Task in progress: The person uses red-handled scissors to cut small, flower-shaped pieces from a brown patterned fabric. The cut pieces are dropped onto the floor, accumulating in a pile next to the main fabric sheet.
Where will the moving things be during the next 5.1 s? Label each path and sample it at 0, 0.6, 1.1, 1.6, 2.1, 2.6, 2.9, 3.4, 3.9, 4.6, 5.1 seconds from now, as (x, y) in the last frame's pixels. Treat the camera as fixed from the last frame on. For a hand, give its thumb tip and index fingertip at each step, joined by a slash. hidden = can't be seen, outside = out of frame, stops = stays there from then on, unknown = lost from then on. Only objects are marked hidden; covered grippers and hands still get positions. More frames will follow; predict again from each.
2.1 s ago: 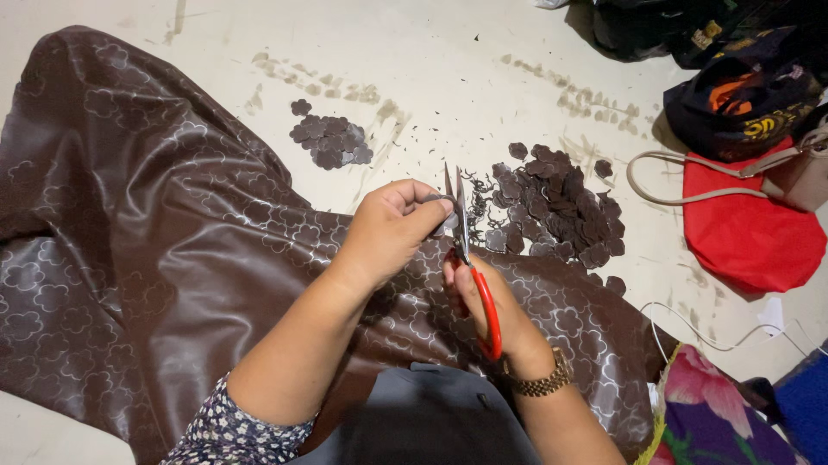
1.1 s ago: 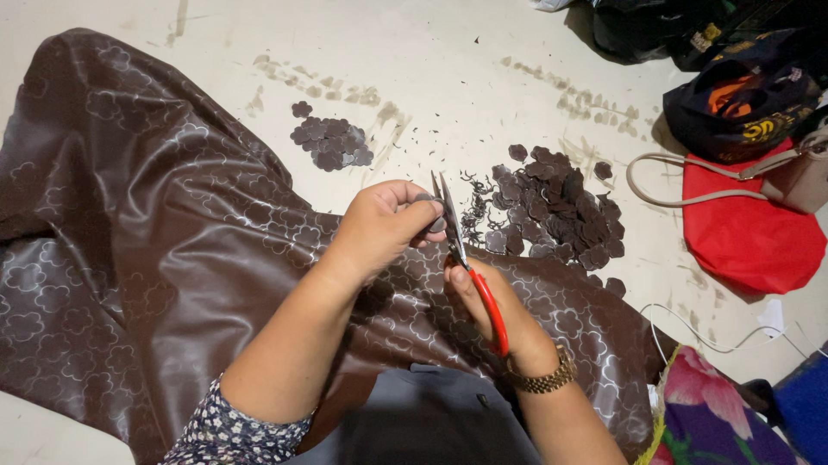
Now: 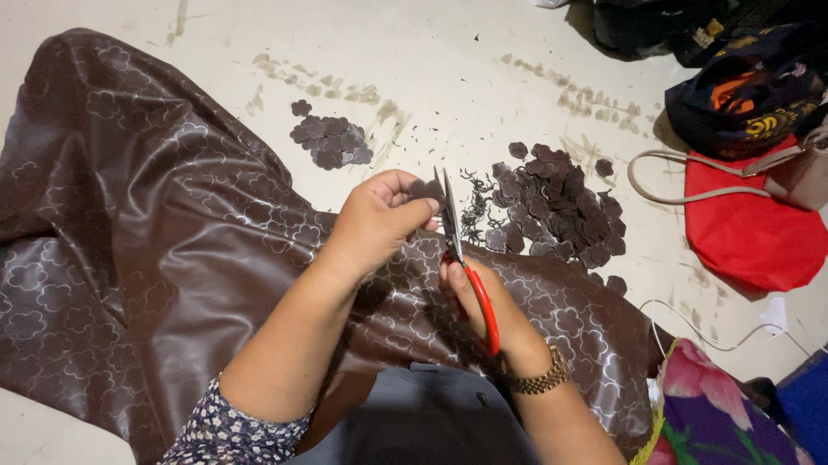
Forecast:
brown flower-shaped fabric piece: (428, 196) (433, 195) (426, 192) (433, 200) (431, 196) (432, 193) (434, 196) (443, 204) (451, 216) (447, 218) (443, 217)
left hand: (433, 202)/(432, 196) (439, 203)/(435, 197) (433, 200)/(432, 192) (439, 212)/(439, 200) (435, 206)/(434, 191) (431, 200)/(422, 180) (432, 206)/(424, 184) (445, 210)/(437, 199) (455, 226)/(454, 221) (447, 222)/(449, 223) (445, 221)/(445, 222)
right hand: (453, 266)/(446, 289) (456, 261)/(444, 283) (453, 264)/(444, 287) (452, 267)/(442, 286) (454, 265)/(444, 288) (452, 267)/(443, 289) (449, 268)/(441, 287) (456, 274)/(436, 287) (465, 274)/(436, 280) (470, 284)/(438, 289) (461, 289)/(441, 292)

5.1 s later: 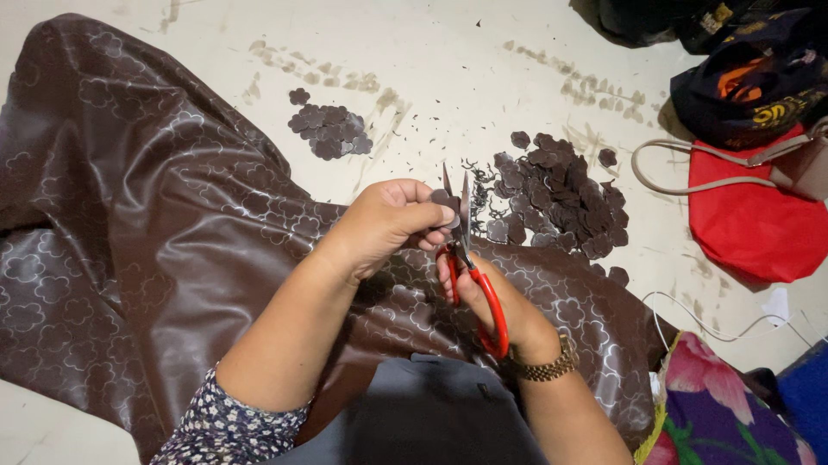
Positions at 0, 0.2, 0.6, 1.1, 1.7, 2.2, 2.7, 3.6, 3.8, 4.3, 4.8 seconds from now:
left hand: (447, 212)/(447, 213) (444, 212)/(437, 214) (443, 208)/(435, 212) (443, 206)/(440, 197) (439, 211)/(434, 201) (440, 210)/(433, 200) (447, 208)/(442, 201) (452, 209)/(454, 210) (451, 206)/(451, 209) (456, 203)/(454, 206) (457, 201)/(454, 203)
right hand: (463, 281)/(442, 284) (455, 278)/(444, 283) (457, 270)/(448, 279) (459, 272)/(440, 280) (464, 279)/(445, 286) (461, 273)/(449, 285) (466, 275)/(438, 276) (468, 273)/(442, 274) (468, 271)/(443, 279) (470, 258)/(450, 273) (468, 252)/(449, 270)

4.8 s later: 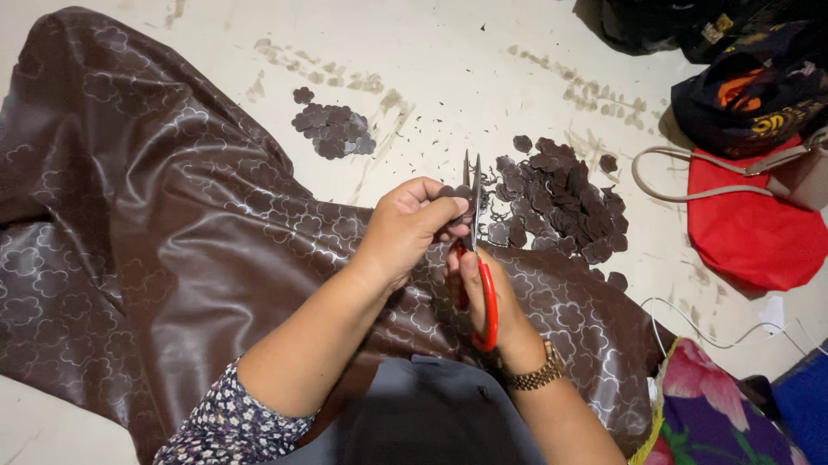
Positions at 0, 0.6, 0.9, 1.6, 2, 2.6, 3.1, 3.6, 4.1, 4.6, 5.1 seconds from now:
red-handled scissors: (472, 247) (470, 249) (468, 250) (463, 250) (462, 249) (492, 233) (536, 236) (463, 252) (462, 258) stops
brown flower-shaped fabric piece: (457, 201) (449, 197) (446, 196) (432, 187) (429, 184) (457, 210) (472, 221) (439, 187) (438, 191) (438, 196) (438, 200)
left hand: (460, 203)/(456, 205) (453, 199)/(453, 199) (448, 195)/(449, 197) (437, 187)/(440, 190) (434, 184)/(436, 188) (449, 213)/(456, 208) (469, 229)/(472, 229) (433, 195)/(436, 188) (435, 200)/(431, 190) (437, 204)/(431, 195) (437, 207)/(434, 198)
right hand: (470, 254)/(450, 272) (468, 255)/(453, 277) (465, 256)/(451, 278) (458, 256)/(448, 281) (457, 256)/(449, 283) (491, 234)/(467, 259) (491, 236)/(486, 242) (439, 272)/(438, 272) (450, 271)/(444, 281) (457, 273)/(445, 285) (460, 274)/(442, 288)

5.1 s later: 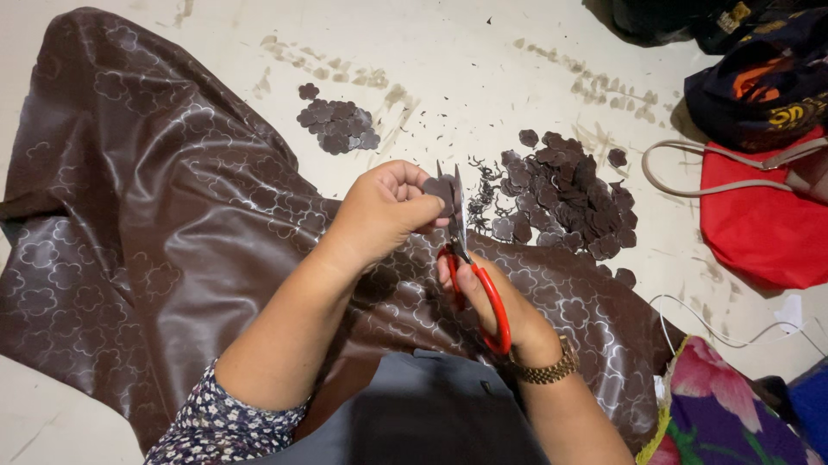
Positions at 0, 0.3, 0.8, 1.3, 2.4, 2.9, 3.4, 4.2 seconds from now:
red-handled scissors: (462, 254) (462, 255) (462, 251) (481, 235) (654, 242) (601, 243) (584, 228) (604, 197)
brown flower-shaped fabric piece: hidden hidden hidden hidden hidden (509, 233) (523, 217) (524, 180)
left hand: (439, 201)/(436, 193) (437, 202)/(435, 195) (437, 197)/(435, 191) (430, 196)/(435, 176) (441, 202)/(442, 184) (499, 242)/(499, 218) (505, 210)/(508, 192) (501, 176)/(505, 165)
right hand: (461, 268)/(443, 283) (457, 267)/(446, 283) (459, 264)/(445, 278) (487, 239)/(453, 258) (683, 233)/(626, 250) (596, 230)/(572, 251) (547, 225)/(549, 236) (542, 197)/(561, 198)

